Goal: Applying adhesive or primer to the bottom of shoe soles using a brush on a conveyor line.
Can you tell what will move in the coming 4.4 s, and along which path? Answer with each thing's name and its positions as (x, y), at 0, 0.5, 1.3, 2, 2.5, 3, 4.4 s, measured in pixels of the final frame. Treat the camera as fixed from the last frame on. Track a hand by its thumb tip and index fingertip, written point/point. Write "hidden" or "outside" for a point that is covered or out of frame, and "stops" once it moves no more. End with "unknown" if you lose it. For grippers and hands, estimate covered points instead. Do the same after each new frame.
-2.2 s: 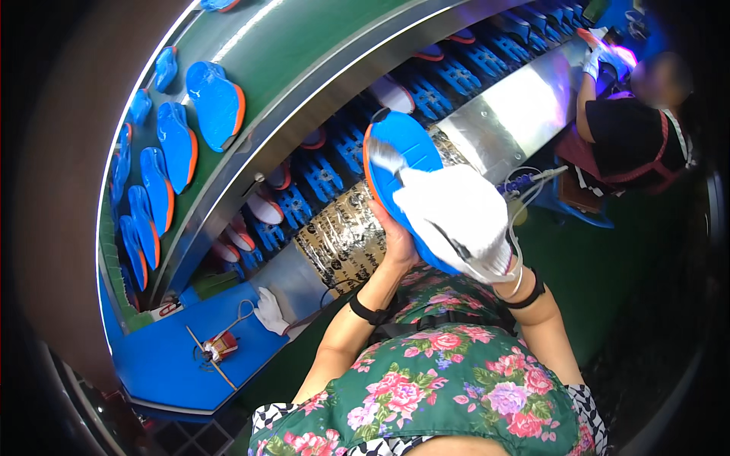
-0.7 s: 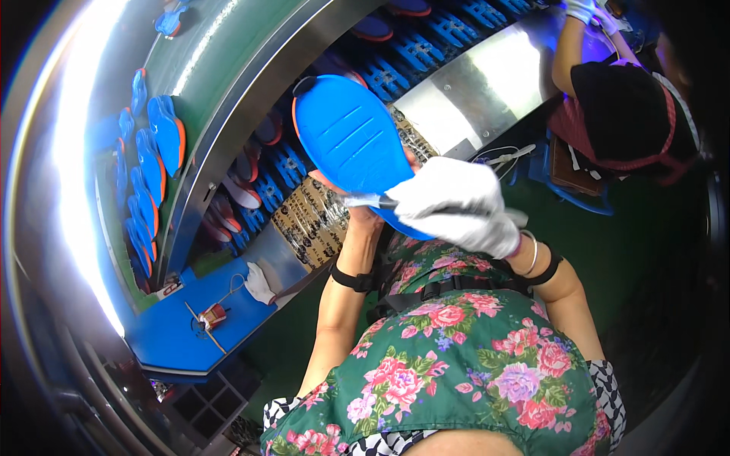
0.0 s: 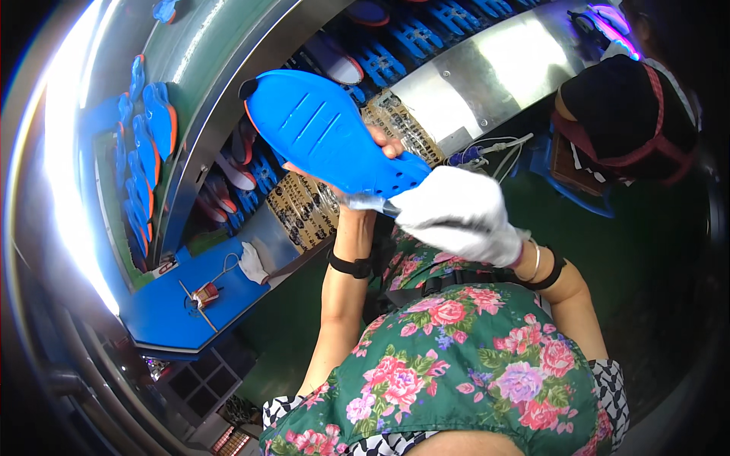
blue shoe sole with orange edge: (331, 139) (322, 144) (360, 132) (380, 128) (399, 132) (362, 149) (357, 160)
glue brush with black handle: (411, 213) (418, 191) (407, 215) (413, 197) (426, 120) (414, 143) (354, 167)
left hand: (282, 173)/(369, 136) (278, 173)/(346, 134) (282, 132)/(376, 105) (325, 99)/(393, 100) (371, 128)/(396, 113) (338, 171)/(364, 143) (340, 192)/(378, 153)
right hand: (415, 227)/(409, 220) (420, 208)/(413, 197) (409, 237)/(391, 229) (413, 215)/(403, 203) (430, 124)/(421, 114) (423, 147)/(415, 139) (371, 194)/(350, 179)

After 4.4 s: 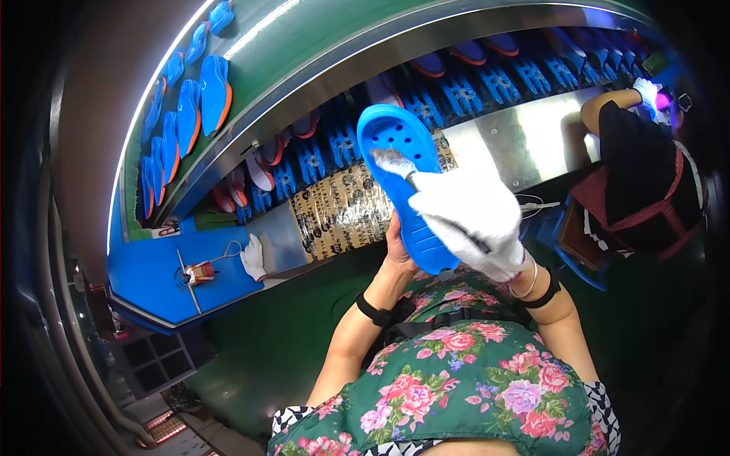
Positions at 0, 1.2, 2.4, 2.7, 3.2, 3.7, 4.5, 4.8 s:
blue shoe sole with orange edge: (407, 188) (415, 124) (467, 144) (471, 151) (486, 153) (483, 133) (438, 130) (329, 22)
glue brush with black handle: (431, 194) (462, 213) (507, 232) (508, 235) (501, 237) (486, 246) (499, 190) (534, 185)
left hand: (387, 213)/(425, 188) (377, 145)/(456, 124) (410, 134)/(489, 133) (409, 135)/(486, 134) (434, 128)/(494, 146) (434, 114)/(490, 130) (380, 142)/(452, 134) (257, 64)/(350, 16)
right hand: (437, 221)/(427, 203) (460, 228)/(457, 215) (504, 245)/(507, 237) (503, 250)/(506, 240) (497, 258)/(498, 249) (491, 252)/(491, 244) (510, 201)/(511, 193) (535, 192)/(537, 181)

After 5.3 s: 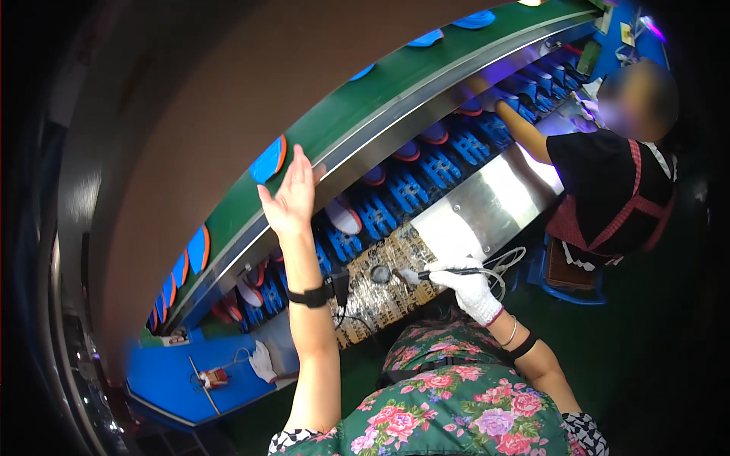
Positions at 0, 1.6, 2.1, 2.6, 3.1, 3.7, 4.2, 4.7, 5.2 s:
blue shoe sole with orange edge: (424, 39) (397, 279) (409, 268) (400, 263) (391, 258) (388, 259) (379, 247) (384, 243) (392, 231)
glue brush with black handle: (439, 274) (423, 279) (411, 278) (404, 280) (420, 274) (432, 282) (426, 307) (442, 291) (446, 313)
left hand: (258, 179)/(293, 151) (337, 281)/(398, 254) (370, 286)/(408, 252) unknown
right hand: (436, 277)/(431, 267) (425, 287)/(421, 273) (418, 301)/(406, 287) (412, 302)/(395, 288) (424, 295)/(416, 283) (434, 298)/(430, 290) (427, 321)/(422, 311) (440, 307)/(438, 299) (447, 325)/(442, 317)

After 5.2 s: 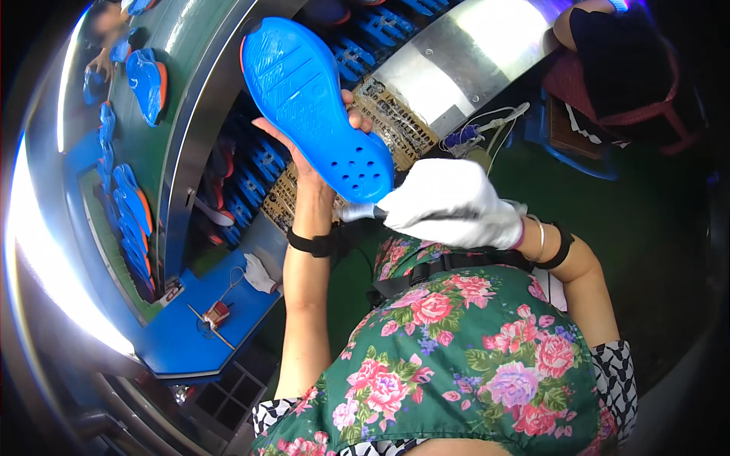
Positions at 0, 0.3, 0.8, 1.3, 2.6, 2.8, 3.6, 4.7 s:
blue shoe sole with orange edge: (314, 112) (340, 108) (350, 118) (368, 136) (346, 101) (344, 92) (323, 90) (369, 83)
glue brush with black handle: (405, 213) (403, 209) (413, 163) (414, 140) (385, 111) (388, 133) (414, 144) (408, 191)
left hand: (250, 128)/(333, 82) (265, 109)/(363, 80) (295, 109)/(366, 90) (336, 131)/(380, 117) (323, 125)/(372, 84) (318, 119)/(375, 74) (286, 114)/(360, 58) (305, 86)/(390, 72)
right hand: (410, 229)/(398, 222) (410, 224)/(391, 221) (422, 173)/(417, 163) (415, 152)/(408, 144) (398, 130)/(386, 109) (391, 153)/(381, 136) (415, 166)/(407, 150) (418, 213)/(394, 207)

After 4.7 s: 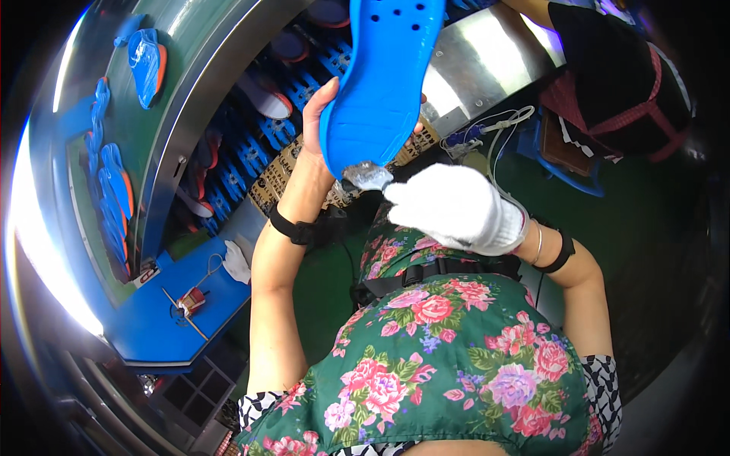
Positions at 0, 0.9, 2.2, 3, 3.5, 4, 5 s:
blue shoe sole with orange edge: (382, 82) (395, 75) (164, 35) stops
glue brush with black handle: (411, 196) (419, 182) (428, 126) (436, 129) (431, 134) (441, 134) (437, 147)
left hand: (317, 75)/(403, 73) (337, 66)/(416, 70) (157, 75)/(196, 36) (166, 56)/(125, 81) outside (196, 21)/(141, 34) outside
right hand: (417, 220)/(396, 212) (424, 198)/(419, 190) (430, 130)/(424, 116) (437, 135)/(431, 122) (434, 140)/(430, 129) (439, 137)/(435, 127) (433, 149)/(427, 138)

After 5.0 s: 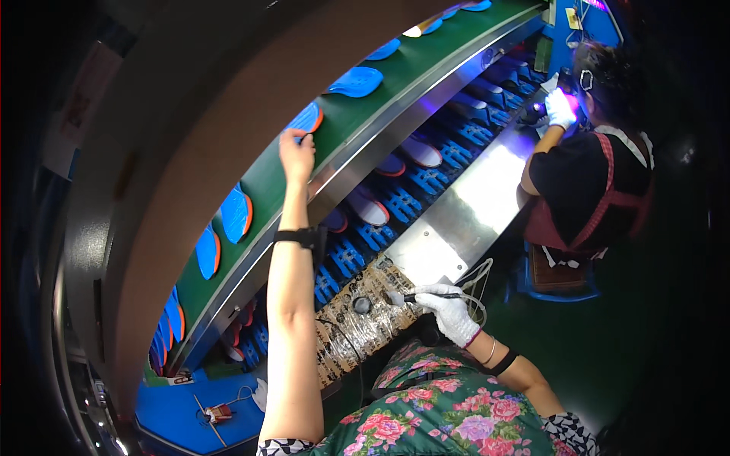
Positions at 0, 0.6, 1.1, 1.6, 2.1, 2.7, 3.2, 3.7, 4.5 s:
blue shoe sole with orange edge: (305, 120) (335, 323) (367, 310) (364, 295) (388, 299) (385, 285) (382, 286) (394, 288) (402, 301)
glue brush with black handle: (424, 298) (410, 290) (394, 303) (396, 281) (413, 289) (429, 321) (437, 309) (431, 284) (434, 339)
left hand: (309, 137)/(304, 136) (305, 271)/(311, 267) (341, 301)/(389, 286) (344, 279)/(389, 261) (368, 277)/(410, 267) (356, 273)/(410, 266) (346, 281)/(411, 267) (361, 289)/(410, 275) (362, 292)/(423, 285)
right hand: (421, 299)/(417, 292) (423, 287)/(421, 280) (402, 316)/(392, 308) (410, 300)/(391, 291) (429, 326)/(412, 312) (446, 348)/(435, 336) (447, 318)/(440, 312) (426, 296)/(419, 289) (452, 345)/(439, 348)

